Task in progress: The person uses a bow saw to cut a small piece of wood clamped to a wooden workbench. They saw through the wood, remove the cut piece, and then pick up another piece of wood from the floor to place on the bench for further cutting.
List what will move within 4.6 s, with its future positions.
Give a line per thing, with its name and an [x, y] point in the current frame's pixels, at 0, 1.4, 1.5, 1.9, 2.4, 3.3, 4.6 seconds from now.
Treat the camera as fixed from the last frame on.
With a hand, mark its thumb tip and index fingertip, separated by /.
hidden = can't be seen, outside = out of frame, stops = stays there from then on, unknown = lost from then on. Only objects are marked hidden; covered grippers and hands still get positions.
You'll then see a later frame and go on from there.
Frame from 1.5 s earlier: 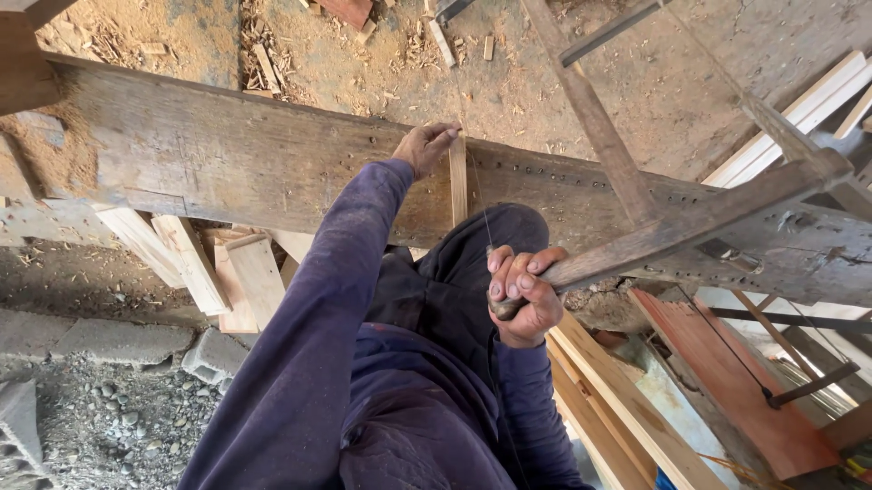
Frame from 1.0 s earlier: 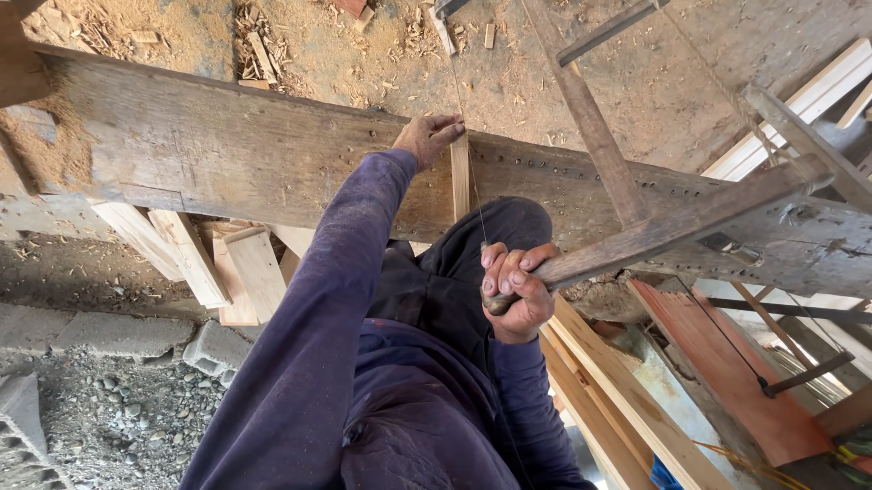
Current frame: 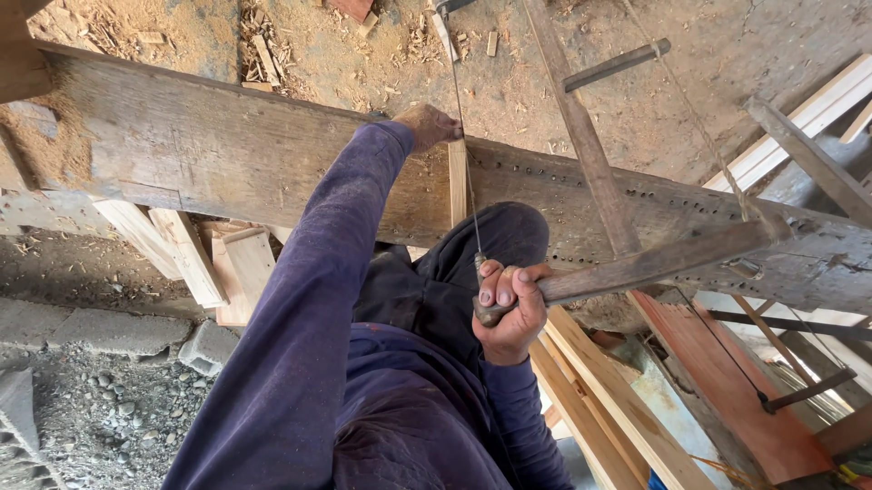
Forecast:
wooden-framed bow saw: [580, 129] [578, 86] [578, 91] [588, 146] [573, 98] [569, 84] [570, 131]
left hand: [461, 135]/[459, 122] [466, 132]/[462, 125] [467, 133]/[464, 125] [470, 132]/[465, 125] [475, 198]/[444, 179] [471, 204]/[444, 182] [448, 155]/[440, 137]
right hand: [525, 272]/[525, 280] [506, 236]/[510, 244] [507, 237]/[511, 244] [514, 312]/[518, 313] [502, 255]/[507, 263] [526, 234]/[521, 252] [517, 329]/[521, 339]

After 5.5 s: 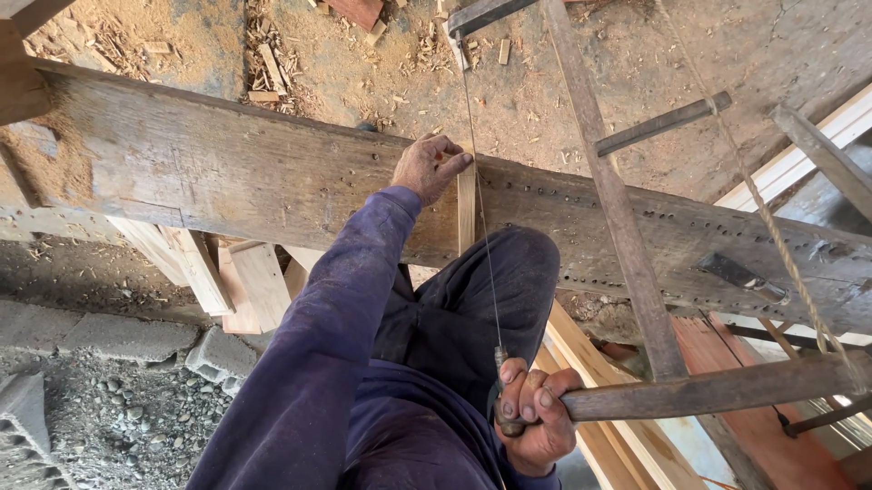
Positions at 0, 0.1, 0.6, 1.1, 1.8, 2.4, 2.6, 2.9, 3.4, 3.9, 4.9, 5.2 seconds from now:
wooden-framed bow saw: [606, 177] [605, 177] [600, 169] [577, 102] [588, 87] [580, 97] [578, 94] [595, 135] [589, 82] [589, 85] [604, 97] [610, 165]
small pale wooden board: [466, 204] [465, 205] [465, 201] [463, 190] [463, 188] [462, 195] [465, 201] [467, 196] [470, 187] [473, 197] [470, 183] [466, 179]
left hand: [470, 159]/[457, 158] [470, 158]/[457, 158] [469, 157]/[457, 156] [482, 220]/[448, 196] [475, 218]/[449, 192] [478, 217]/[450, 199] [483, 224]/[455, 200] [481, 222]/[456, 197] [485, 219]/[459, 193] [490, 219]/[460, 194] [474, 212]/[452, 185] [474, 209]/[451, 178]
right hand: [545, 392]/[549, 400] [547, 395]/[550, 402] [538, 372]/[541, 376] [515, 257]/[523, 266] [514, 242]/[523, 251] [512, 236]/[519, 246] [515, 235]/[518, 242] [543, 325]/[538, 338] [528, 249]/[530, 264] [533, 233]/[534, 239] [528, 226]/[531, 232] [537, 344]/[535, 361]

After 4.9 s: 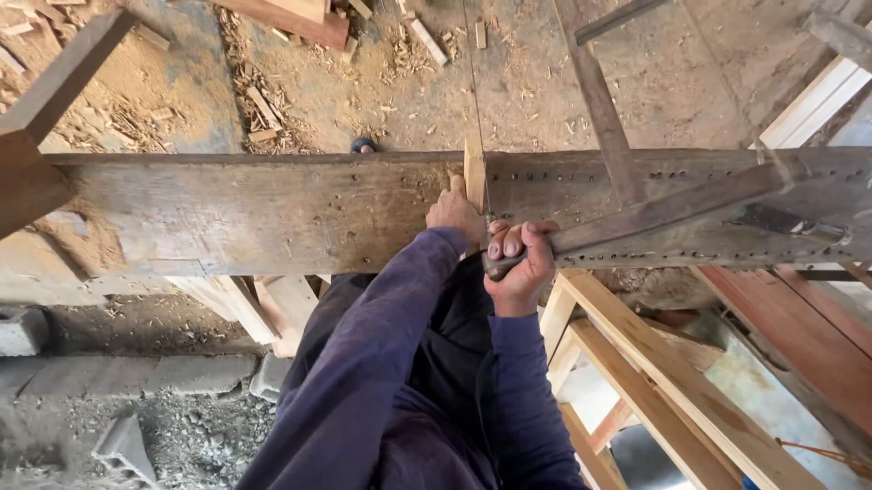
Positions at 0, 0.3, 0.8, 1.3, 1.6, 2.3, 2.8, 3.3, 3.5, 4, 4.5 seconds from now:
wooden-framed bow saw: [591, 82] [607, 154] [593, 98] [586, 77] [615, 169] [575, 78] [586, 58] [597, 80] [590, 52] [571, 35] [634, 153]
left hand: [483, 217]/[458, 192] [483, 213]/[455, 185] [482, 219]/[456, 191] [487, 220]/[459, 190] [489, 216]/[456, 186] [491, 213]/[460, 190] [498, 216]/[467, 191] stops
right hand: [530, 229]/[534, 234] [551, 354]/[551, 372] [530, 256]/[531, 272] [530, 236]/[532, 251] [555, 365]/[554, 391] [536, 247]/[540, 257] [540, 234]/[545, 247] [551, 272]/[558, 278] [528, 250]/[532, 267] [527, 188]/[529, 196] [585, 366]/[585, 387]

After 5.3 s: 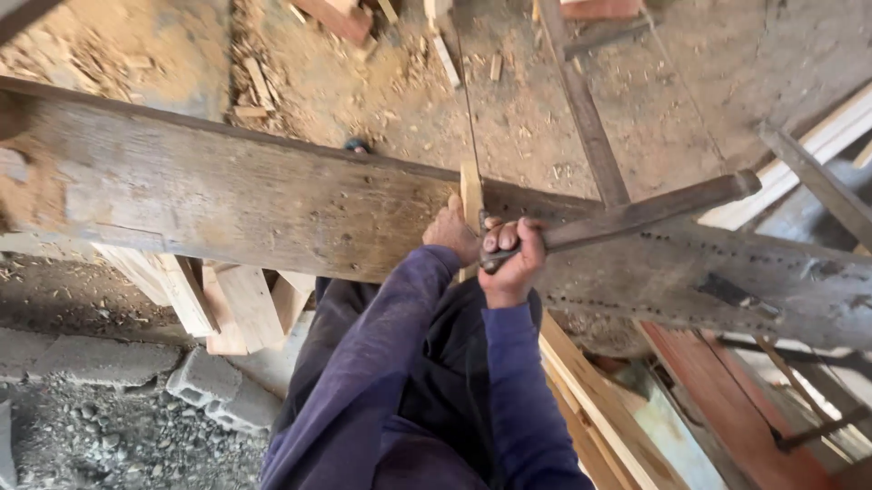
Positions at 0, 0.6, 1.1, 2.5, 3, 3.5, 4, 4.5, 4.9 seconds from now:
wooden-framed bow saw: [578, 95] [511, 128] [455, 479] hidden outside outside [82, 239] [220, 391] [245, 424]
small pale wooden board: [471, 215] [482, 255] [473, 347] [173, 449] [103, 431] [171, 384] [173, 389] [251, 367] [272, 401]
left hand: [491, 234]/[458, 207] [493, 252]/[468, 233] [502, 352]/[445, 293] [203, 483]/[160, 431] [114, 431]/[67, 412] [194, 381]/[137, 370] [201, 379]/[137, 388] [281, 344]/[218, 377] [296, 394]/[244, 399]
right hand: [526, 222]/[525, 231] [521, 240]/[522, 248] [539, 383]/[540, 392] unknown

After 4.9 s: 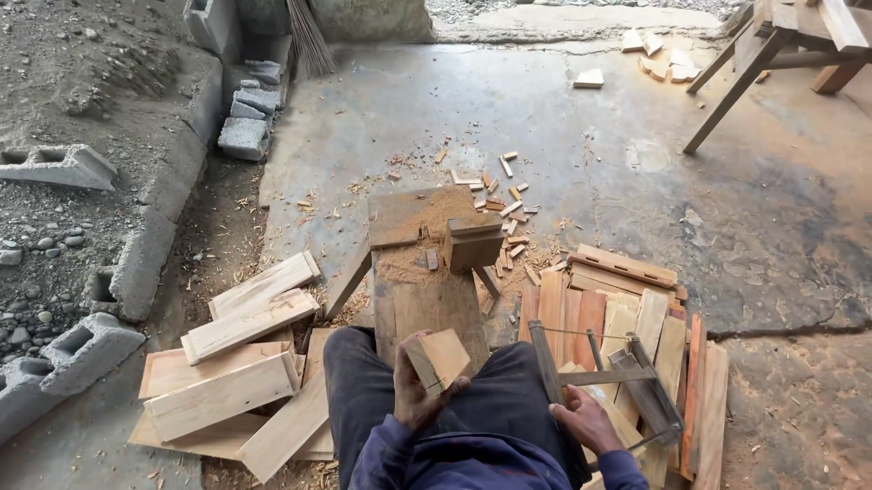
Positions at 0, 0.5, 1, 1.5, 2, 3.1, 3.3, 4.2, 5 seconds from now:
wooden-framed bow saw: [606, 378] [522, 363] [522, 363] [522, 363] [522, 363] [618, 361] [614, 362] [653, 266] [638, 161]
small pale wooden board: [436, 361] [473, 380] [486, 318] [504, 327] [511, 322] [490, 235] [499, 223] [505, 218] [499, 226]
left hand: [465, 383]/[425, 335] [484, 408]/[469, 353] [396, 436]/[361, 447] outside [521, 365]/[500, 286] [515, 264]/[489, 213] [520, 247]/[498, 199] stops

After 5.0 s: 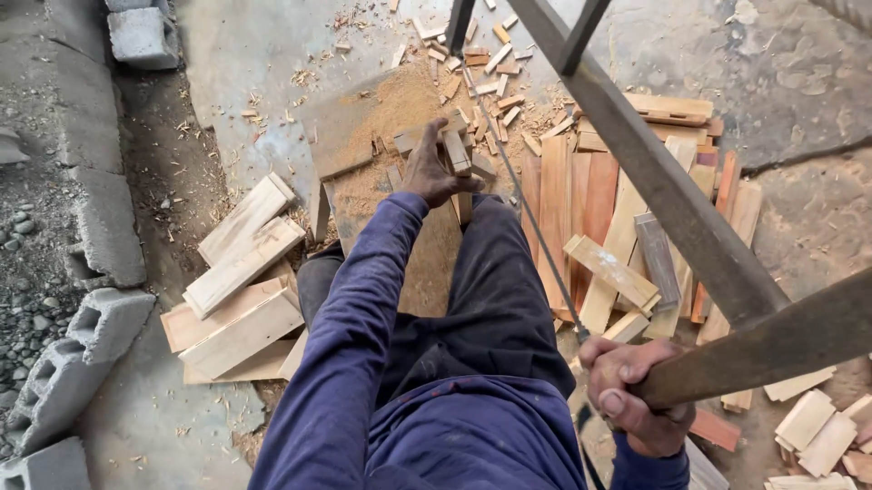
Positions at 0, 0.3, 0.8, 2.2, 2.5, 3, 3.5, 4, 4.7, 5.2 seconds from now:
wooden-framed bow saw: [634, 150] [689, 152] [669, 154] [638, 168] [638, 171] [633, 178] [635, 165] [577, 10] [578, 20] [580, 42]
left hand: [484, 183]/[452, 123] [487, 186]/[454, 128] [488, 183]/[454, 129] [478, 178]/[450, 129] [481, 178]/[452, 130] [483, 194]/[443, 132] [484, 200]/[440, 119] [486, 195]/[442, 116] stops
right hand: [611, 392]/[635, 373] [626, 395]/[657, 370] [620, 403]/[646, 376] [628, 428]/[645, 397] [634, 438]/[648, 408] [612, 419]/[622, 410] [618, 425]/[624, 431] [541, 221]/[555, 235] [557, 254]/[573, 265] [561, 283]/[578, 290]

